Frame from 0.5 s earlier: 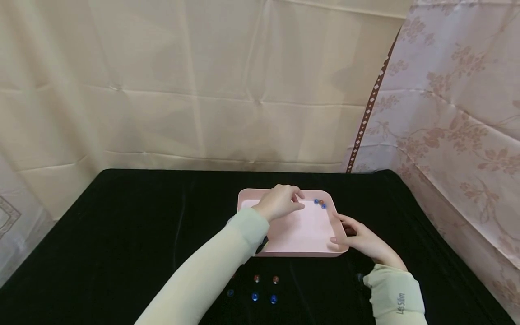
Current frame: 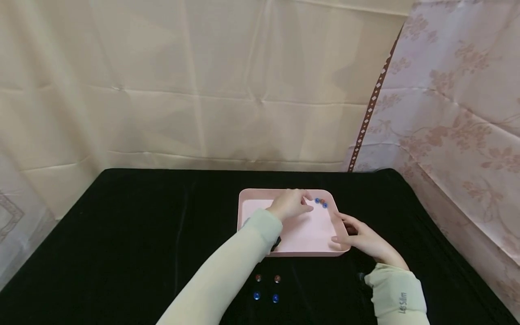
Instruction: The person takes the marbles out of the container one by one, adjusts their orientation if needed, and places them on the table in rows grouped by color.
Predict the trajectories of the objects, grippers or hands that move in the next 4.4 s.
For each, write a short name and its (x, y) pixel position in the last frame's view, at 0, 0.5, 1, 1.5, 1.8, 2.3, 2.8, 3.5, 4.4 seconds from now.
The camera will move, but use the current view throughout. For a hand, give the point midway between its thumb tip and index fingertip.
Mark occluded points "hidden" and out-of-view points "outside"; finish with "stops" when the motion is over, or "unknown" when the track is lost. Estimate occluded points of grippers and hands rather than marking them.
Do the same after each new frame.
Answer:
blue glass marble: (317, 200) (317, 200) (317, 200) (312, 202) (309, 203) (304, 205) hidden hidden (284, 211)
left hand: (313, 205) (318, 202) (321, 203) (315, 206) (311, 205) (306, 208) (306, 211) (312, 204) (290, 217)

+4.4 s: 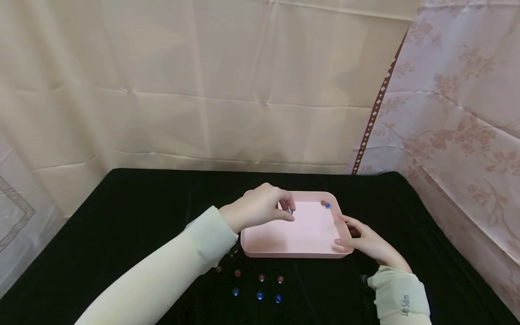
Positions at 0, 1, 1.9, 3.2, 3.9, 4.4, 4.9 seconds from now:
blue glass marble: (289, 211) (257, 239) (232, 269) (215, 284) stops
left hand: (295, 217) (262, 244) (237, 275) (221, 289) (222, 288) (221, 287) (228, 273)

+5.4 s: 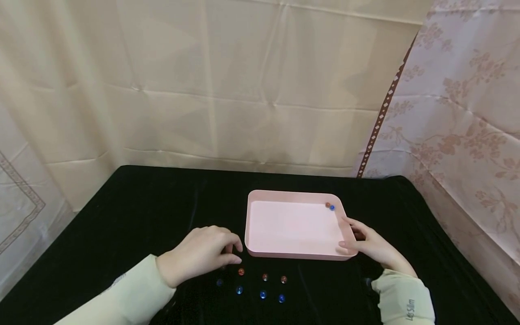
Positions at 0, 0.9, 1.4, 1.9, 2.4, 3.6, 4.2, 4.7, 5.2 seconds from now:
left hand: (242, 257) (269, 236) (284, 225) (296, 215) (305, 207) (319, 203) (328, 206) (336, 209) (337, 212)

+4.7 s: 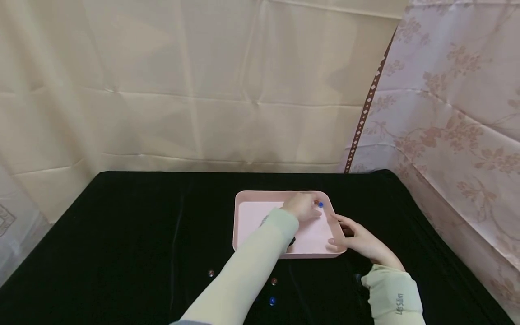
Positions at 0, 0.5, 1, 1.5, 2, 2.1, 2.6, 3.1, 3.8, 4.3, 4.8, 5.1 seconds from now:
blue glass marble: (320, 204) (320, 204) (319, 206) (326, 216) hidden hidden hidden (308, 198) (278, 209) (251, 223) (229, 237) (214, 250)
left hand: (324, 207) (325, 210) (323, 210) (328, 219) (321, 222) (320, 220) (315, 207) (310, 200) (282, 212) (257, 227) (235, 242) (219, 253)

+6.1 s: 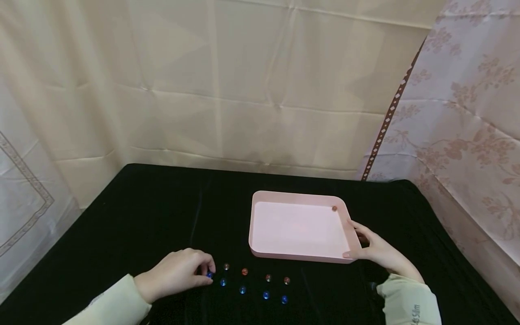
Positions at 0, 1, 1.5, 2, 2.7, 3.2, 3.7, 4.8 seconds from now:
left hand: (215, 278) (212, 283) (211, 282) (216, 269) (235, 250) (245, 242) (259, 237) (292, 225)

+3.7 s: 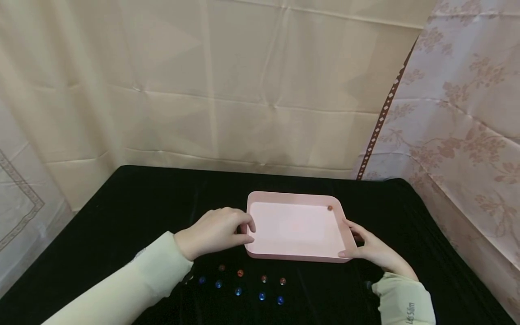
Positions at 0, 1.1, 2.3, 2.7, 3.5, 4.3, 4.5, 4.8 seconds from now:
left hand: (254, 237) (288, 225) (304, 212) (304, 210) (315, 207) (328, 208) (331, 208) (333, 212)

